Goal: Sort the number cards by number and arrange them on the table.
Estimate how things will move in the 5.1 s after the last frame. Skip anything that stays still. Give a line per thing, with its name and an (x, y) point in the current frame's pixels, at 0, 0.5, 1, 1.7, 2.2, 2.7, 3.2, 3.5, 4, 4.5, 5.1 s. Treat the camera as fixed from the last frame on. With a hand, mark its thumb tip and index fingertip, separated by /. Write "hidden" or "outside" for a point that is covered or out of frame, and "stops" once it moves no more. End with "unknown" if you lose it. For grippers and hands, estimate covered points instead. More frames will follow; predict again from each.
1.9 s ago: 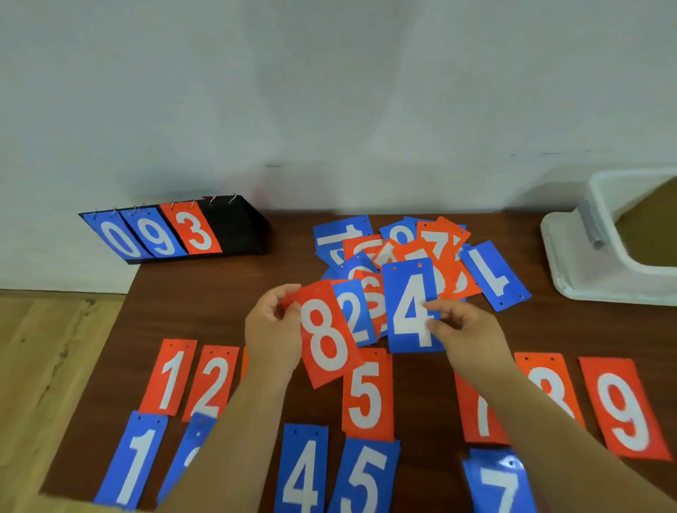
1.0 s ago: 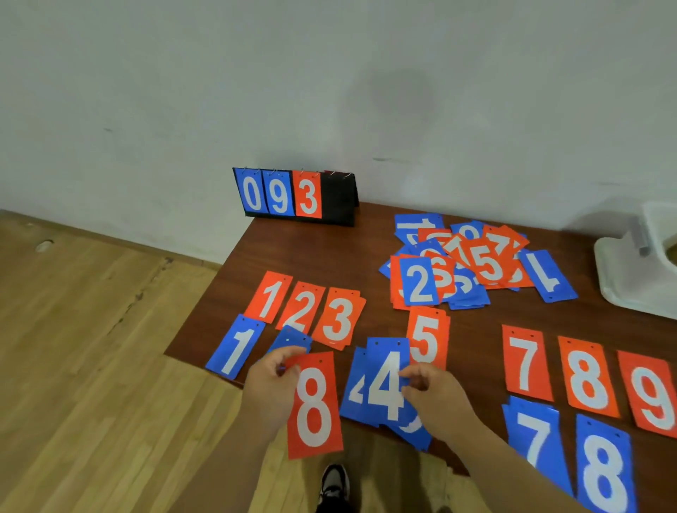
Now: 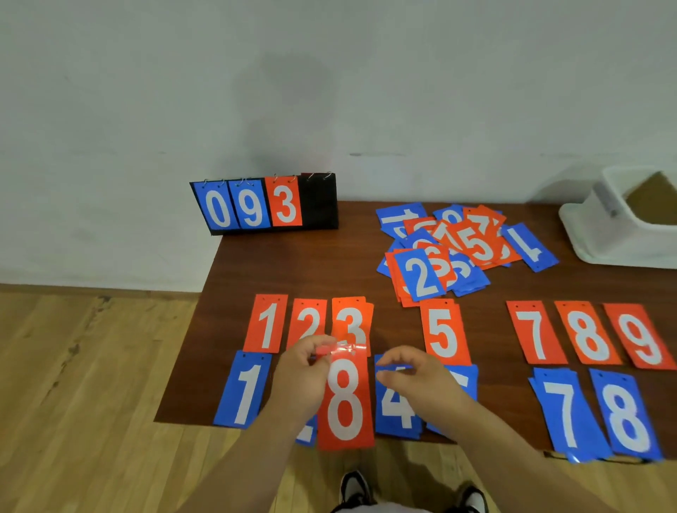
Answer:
red number 8 card: (345, 398) (463, 370) (588, 351) (586, 337) (588, 330) stops
blue number 2 card: (420, 275) (420, 275) (420, 275) (420, 275) (424, 271) (415, 272) (411, 243) (447, 221) (493, 327) (420, 366) (320, 361)
red number 5 card: (475, 243) (475, 243) (475, 243) (475, 243) (475, 243) (472, 246) (500, 220) (531, 225) (567, 294) (474, 322) (442, 330)
left hand: (329, 348)/(335, 336) (463, 339)/(466, 317) (590, 335)/(601, 316) (549, 302)/(529, 283) (442, 271)/(413, 257) (433, 277)/(398, 247) (410, 236)/(399, 227) (432, 218)/(426, 208) (455, 316)/(458, 302) (383, 358)/(385, 341) (299, 358)/(301, 344)
right hand: (377, 368)/(379, 365) (494, 361)/(492, 356) (637, 340)/(632, 329) (607, 305)/(601, 295) (511, 269)/(508, 261) (468, 254)/(480, 240) (510, 221)/(507, 218) (543, 234)/(544, 222) (578, 304)/(582, 290) (483, 327)/(484, 319) (445, 336)/(447, 321)

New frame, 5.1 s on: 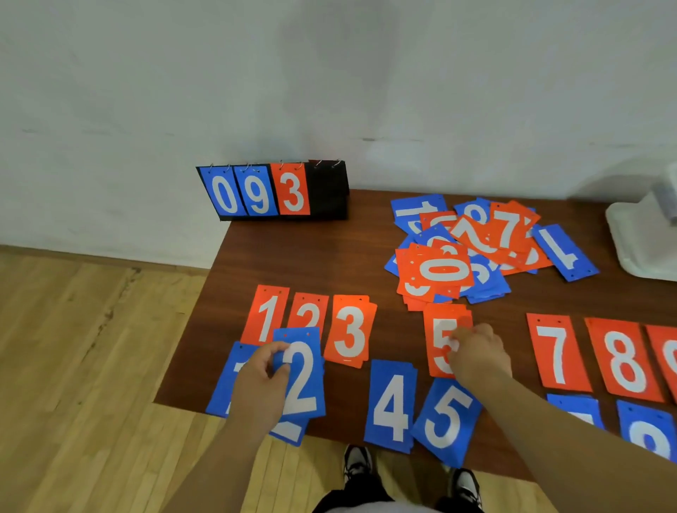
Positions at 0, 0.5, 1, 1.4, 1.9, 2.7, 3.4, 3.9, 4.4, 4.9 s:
blue number 2 card: (298, 373) (280, 380) (294, 394) stops
red number 0 card: (443, 270) (443, 270) (443, 270) (443, 270) (443, 270) (441, 270) (409, 232) (398, 261) (394, 262) (320, 286)
blue number 1 card: (565, 252) (565, 252) (565, 252) (565, 252) (565, 252) (561, 252) (488, 276) (388, 325) (270, 322) (165, 347)
left hand: (285, 361)/(288, 348) (269, 362)/(274, 349) (289, 385)/(292, 373) (323, 337)/(311, 316) (423, 281)/(405, 250) (442, 262)/(438, 238) (404, 227)/(407, 207) (374, 306)/(391, 262) (254, 325)/(260, 304) (154, 358)/(144, 332)
right hand: (448, 347)/(454, 331) (374, 357)/(373, 349) (380, 370)/(377, 361) (412, 349)/(421, 323) (528, 299)/(547, 280) (563, 277)/(589, 257) (524, 257)/(519, 252) (416, 256)/(413, 248) (427, 277)/(420, 244) (323, 306)/(315, 287)

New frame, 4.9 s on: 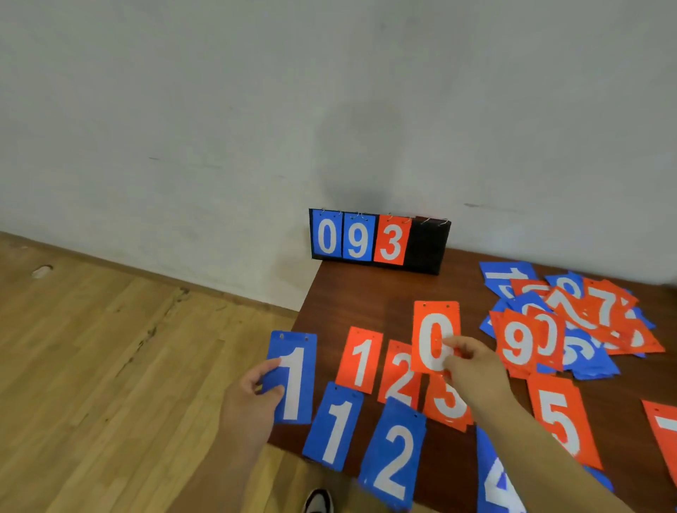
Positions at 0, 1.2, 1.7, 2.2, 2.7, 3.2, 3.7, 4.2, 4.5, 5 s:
red number 0 card: (436, 337) (317, 344) stops
blue number 1 card: (290, 377) (248, 358) (322, 407) (336, 433) (336, 421) stops
red number 9 card: (517, 342) (517, 342) (517, 342) (517, 342) (517, 342) (517, 342) (519, 334) (506, 342) (517, 317) (666, 355)
red number 8 card: (635, 337) (635, 337) (635, 337) (635, 337) (635, 337) (635, 337) (635, 337) (628, 338) (676, 337) outside
left hand: (281, 386)/(281, 358) (237, 362)/(241, 341) (307, 408)/(317, 392) (327, 427)/(332, 408) (405, 399)/(400, 370) (565, 412)/(531, 362) (551, 346)/(513, 313) (536, 346)/(506, 306) (535, 303)/(522, 284) outside/(664, 286)
right hand: (450, 359)/(441, 339) (305, 344)/(312, 328) (339, 407)/(338, 395) (348, 429)/(354, 419) (475, 439)/(488, 415) outside (654, 380)/(663, 371) (643, 343)/(657, 335) outside outside

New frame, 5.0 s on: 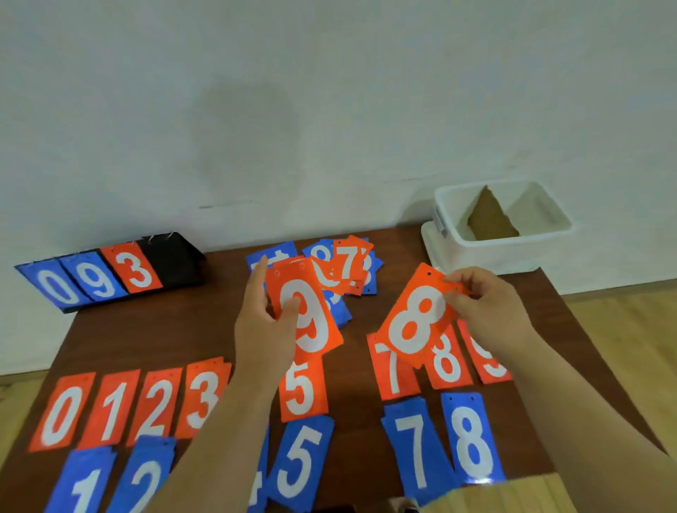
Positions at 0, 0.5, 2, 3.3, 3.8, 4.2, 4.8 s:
red number 9 card: (305, 311) (387, 360) (489, 349) hidden hidden hidden hidden
red number 8 card: (419, 316) (549, 361) (442, 350) stops
left hand: (293, 292)/(262, 258) (384, 337)/(362, 303) (486, 331)/(476, 314) (253, 316)/(231, 305) (264, 264)/(256, 251) (261, 260)/(255, 246) (255, 255)/(258, 236)
right hand: (453, 292)/(445, 282) (582, 334)/(577, 324) (504, 334)/(502, 329) (337, 287)/(344, 280) (340, 261)/(348, 237) (343, 258)/(347, 232) (351, 235)/(346, 223)

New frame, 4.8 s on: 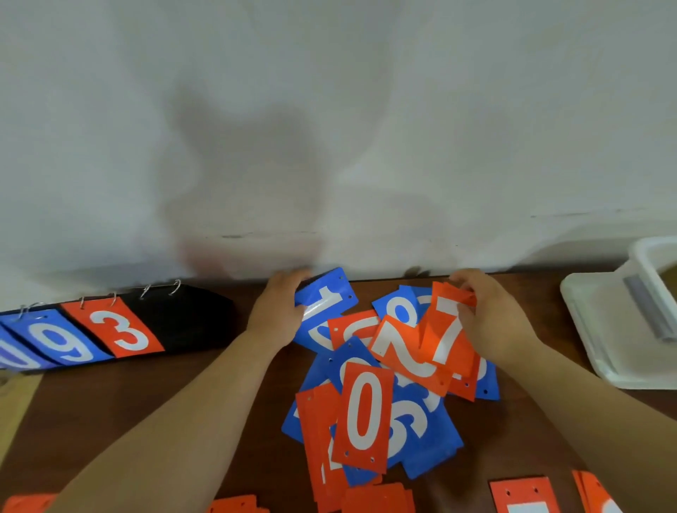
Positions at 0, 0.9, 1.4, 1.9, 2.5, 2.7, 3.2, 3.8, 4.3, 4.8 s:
blue number 1 card: (323, 299) outside outside outside outside outside outside stops
red number 7 card: (449, 329) outside outside outside stops
left hand: (301, 305)/(306, 276) outside outside outside outside outside outside outside/(266, 493) (387, 432)/(339, 384) (388, 425)/(341, 371)
right hand: (463, 300)/(455, 277) outside outside outside outside outside outside outside (459, 401)/(474, 363) (444, 333)/(464, 292)

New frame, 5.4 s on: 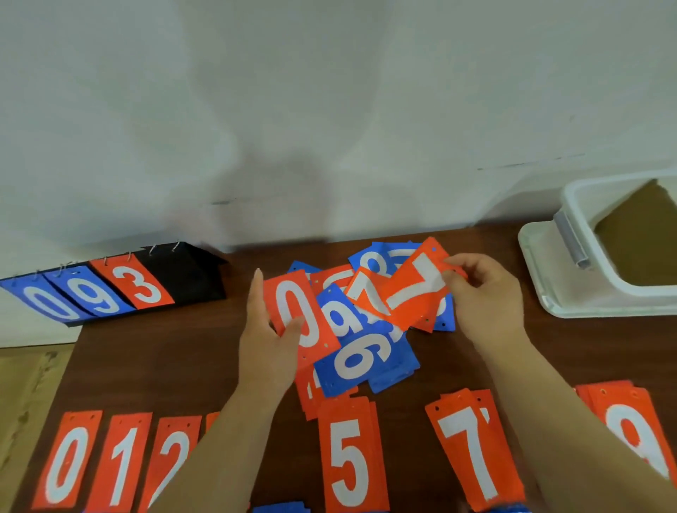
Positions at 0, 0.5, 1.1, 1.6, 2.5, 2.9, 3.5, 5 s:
red number 0 card: (299, 317) (199, 461) outside outside (43, 500) (62, 465) (61, 449) (61, 449)
red number 7 card: (417, 283) outside outside outside outside outside outside outside
left hand: (297, 312)/(258, 274) outside/(202, 451) outside outside outside outside outside outside
right hand: (452, 271)/(447, 262) (249, 510)/(239, 501) outside outside outside/(44, 503) (57, 481)/(74, 467) outside outside

